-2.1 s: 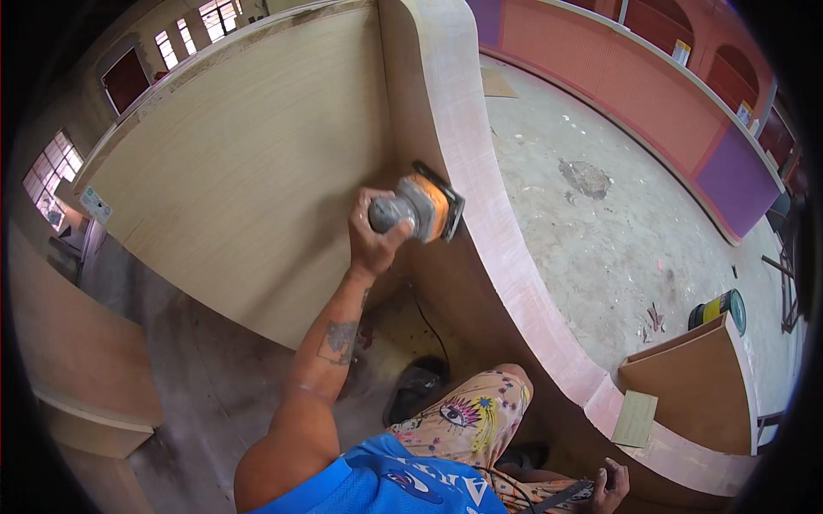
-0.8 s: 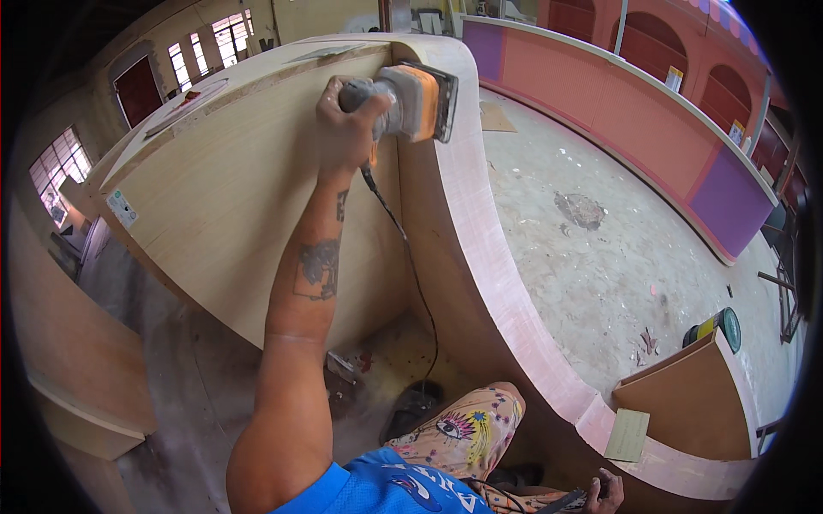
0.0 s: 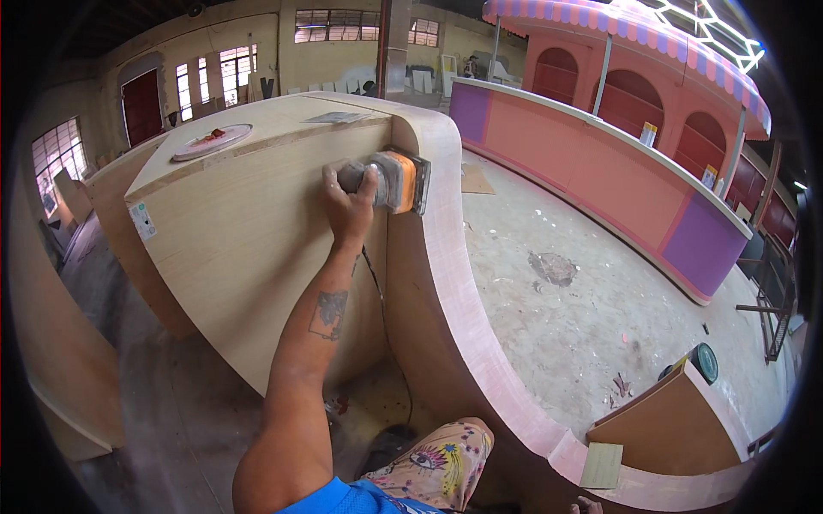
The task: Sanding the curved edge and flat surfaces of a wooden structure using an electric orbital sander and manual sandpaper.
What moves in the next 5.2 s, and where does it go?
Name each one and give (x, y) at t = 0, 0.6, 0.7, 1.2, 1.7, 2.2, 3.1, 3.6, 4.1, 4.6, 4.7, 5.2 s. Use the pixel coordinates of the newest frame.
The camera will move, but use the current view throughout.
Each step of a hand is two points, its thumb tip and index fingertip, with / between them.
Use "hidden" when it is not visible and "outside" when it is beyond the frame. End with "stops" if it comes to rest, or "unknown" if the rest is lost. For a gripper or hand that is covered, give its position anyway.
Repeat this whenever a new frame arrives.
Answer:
orange and gray electric sander: (390, 181) (395, 189) (394, 187) (398, 145) (396, 156) (396, 153) (396, 159) (397, 146) (406, 255) (398, 173) (397, 159) (400, 176)
left hand: (374, 170)/(350, 165) (387, 179)/(364, 171) (391, 178)/(364, 167) (389, 135)/(368, 122) (384, 144)/(364, 133) (384, 140)/(365, 132) (383, 144)/(365, 138) (385, 133)/(366, 126) (398, 255)/(378, 242) (388, 165)/(369, 156) (385, 148)/(367, 140) (390, 161)/(370, 152)

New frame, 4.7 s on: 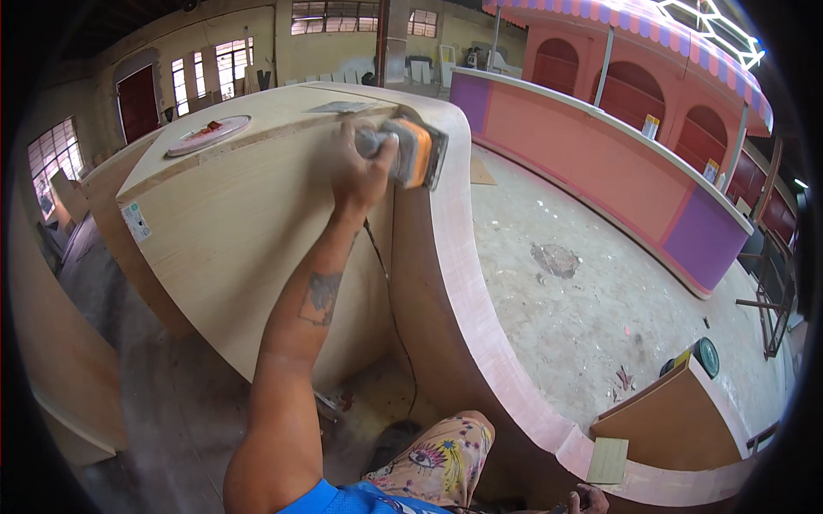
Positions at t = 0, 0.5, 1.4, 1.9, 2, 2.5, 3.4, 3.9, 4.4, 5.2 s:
orange and gray electric sander: (405, 150) (409, 168) (406, 157) (404, 178) (403, 209) (408, 193) (409, 240) (396, 288) (370, 246) (419, 293)
left hand: (393, 139)/(372, 130) (398, 152)/(376, 143) (396, 142)/(374, 135) (393, 170)/(374, 162) (392, 201)/(374, 194) (395, 189)/(379, 176) (398, 236)/(383, 223) (392, 292)/(379, 278) (368, 244)/(360, 231) (404, 287)/(390, 283)
right hand: (576, 491)/(582, 484) (576, 493)/(582, 486) (576, 493)/(581, 485) (577, 495)/(583, 488) (576, 496)/(582, 489) (576, 495)/(580, 488) (571, 500)/(579, 492) (563, 497)/(571, 490) (562, 500)/(572, 494) (399, 365)/(419, 334)

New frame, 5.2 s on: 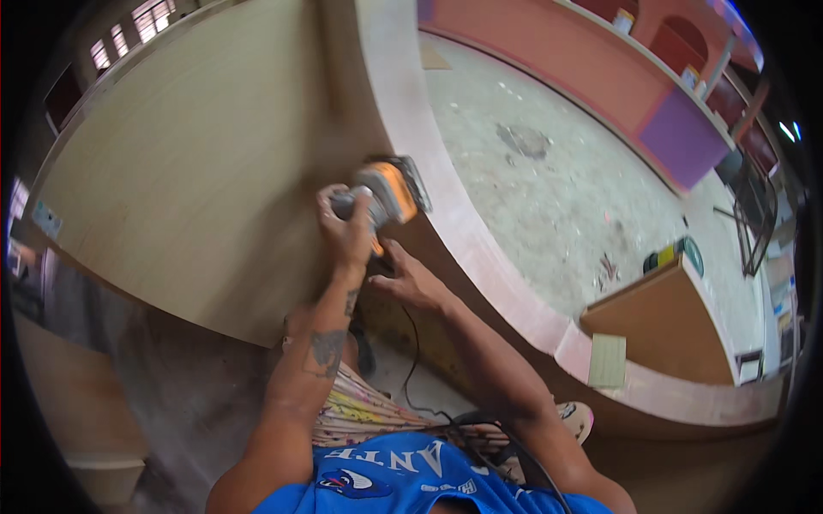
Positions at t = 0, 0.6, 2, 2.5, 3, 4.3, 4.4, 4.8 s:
orange and gray electric sander: (382, 194) (450, 287) (460, 303) (423, 254) (439, 276) (447, 294) (447, 294) (420, 253)
left hand: (364, 191)/(348, 189) (450, 319)/(418, 278) (458, 347)/(429, 294) (430, 287)/(392, 242) (440, 310)/(406, 265) (448, 334)/(422, 288) (448, 333)/(422, 287) (425, 286)/(393, 247)
right hand: (375, 280)/(391, 239) (430, 328)/(430, 313) (446, 343)/(446, 335) (405, 299)/(406, 285) (418, 312)/(415, 299) (425, 327)/(423, 308) (424, 327)/(421, 307) (395, 288)/(394, 278)

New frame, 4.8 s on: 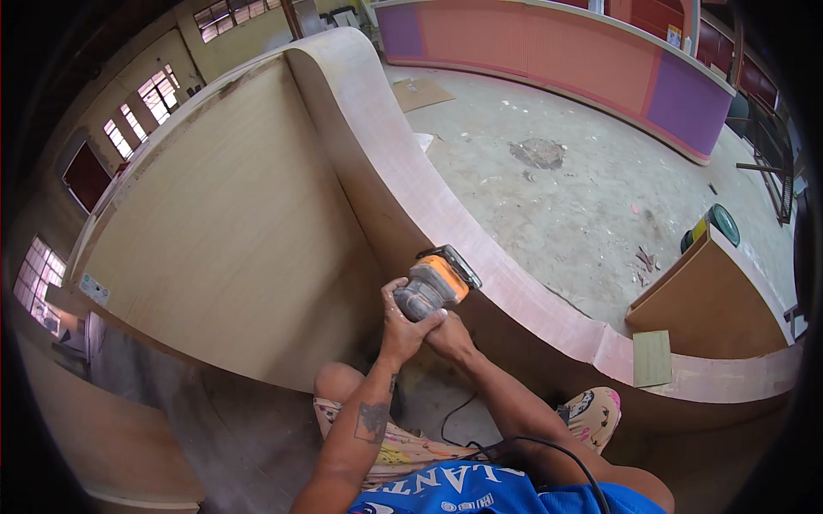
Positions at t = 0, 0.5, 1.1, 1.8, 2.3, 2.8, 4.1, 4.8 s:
orange and gray electric sander: (436, 283) (434, 284) (398, 257) (403, 251) (389, 230) (387, 219) (420, 268) (412, 259)
left hand: (443, 314)/(407, 281) (436, 309)/(403, 283) (399, 278)/(371, 255) (400, 274)/(371, 252) (391, 258)/(360, 235) (385, 246)/(351, 218) (418, 296)/(390, 266) (413, 286)/(382, 257)
right hand: (417, 322)/(417, 312) (412, 321)/(413, 313) (383, 296)/(386, 293) (387, 294)/(389, 290) (381, 277)/(383, 276) (368, 264)/(371, 259) (399, 312)/(404, 304) (395, 301)/(401, 298)

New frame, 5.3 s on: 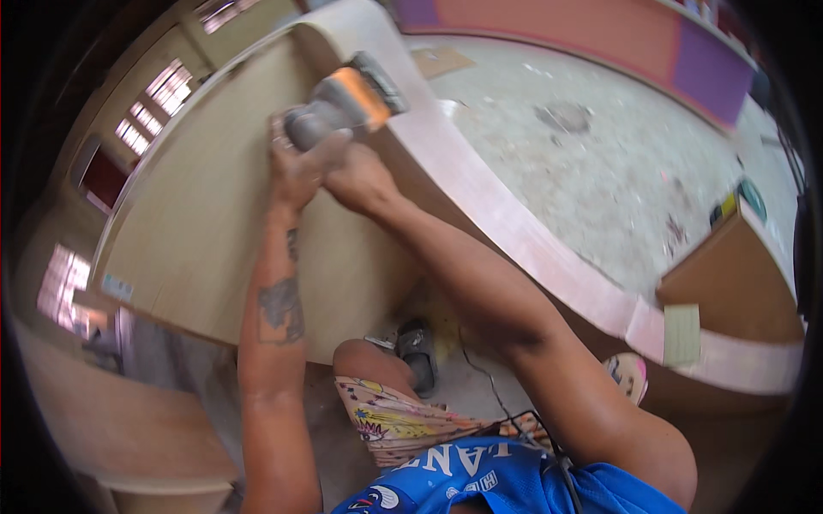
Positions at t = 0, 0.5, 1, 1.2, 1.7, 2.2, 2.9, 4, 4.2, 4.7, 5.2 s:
orange and gray electric sander: (343, 107) (442, 225) (507, 285) (532, 309) (580, 351) (496, 301) (576, 362) (570, 340) (570, 341) (566, 344) (553, 328)
left hand: (343, 139)/(312, 117) (448, 253)/(412, 228) (513, 314)/(483, 290) (537, 337)/(508, 310) (575, 373)/(559, 351) (489, 312)/(492, 312) (573, 374)/(571, 378) (562, 358)/(565, 350) (568, 359)/(569, 354) (562, 358)/(557, 354) (545, 339)/(544, 337)
right hand: (325, 168)/(333, 162) (431, 277)/(438, 272) (498, 331)/(504, 326) (525, 351)/(530, 345) (562, 387)/(579, 378) (499, 348)/(514, 335) (561, 399)/(593, 368) (557, 386)/(572, 333) (561, 387)/(571, 361) (552, 384)/(565, 333) (540, 375)/(553, 321)

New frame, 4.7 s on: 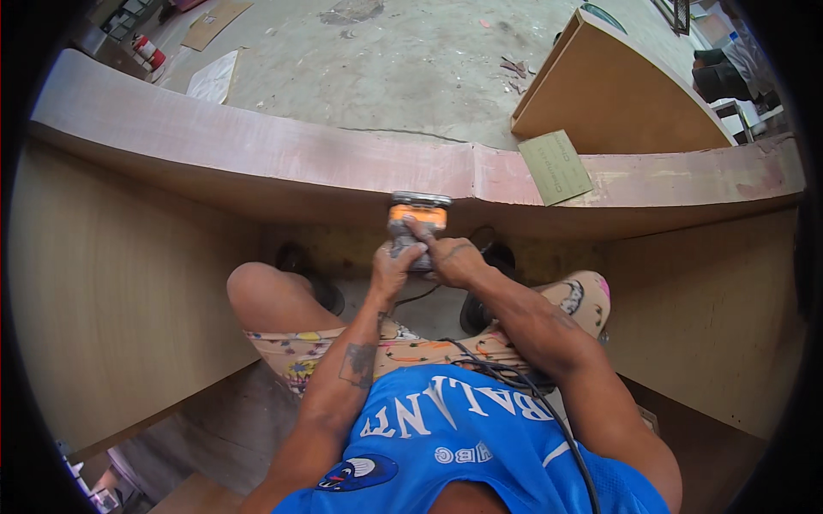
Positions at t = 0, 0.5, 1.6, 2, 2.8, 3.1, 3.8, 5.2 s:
orange and gray electric sander: (417, 226) (391, 218) (411, 221) (406, 216) (411, 210) (428, 223) (404, 241) (739, 264)
left hand: (418, 244)/(415, 240) (385, 234)/(389, 231) (406, 235)/(409, 230) (404, 231)/(400, 230) (413, 230)/(402, 229) (432, 240)/(421, 235) (393, 254)/(408, 249) (438, 146)/(423, 121)
right hand: (428, 272)/(409, 216) (407, 270)/(384, 211) (423, 273)/(404, 216) (415, 267)/(401, 208) (420, 257)/(420, 195) (439, 271)/(429, 211) (421, 286)/(410, 243) (736, 275)/(762, 274)

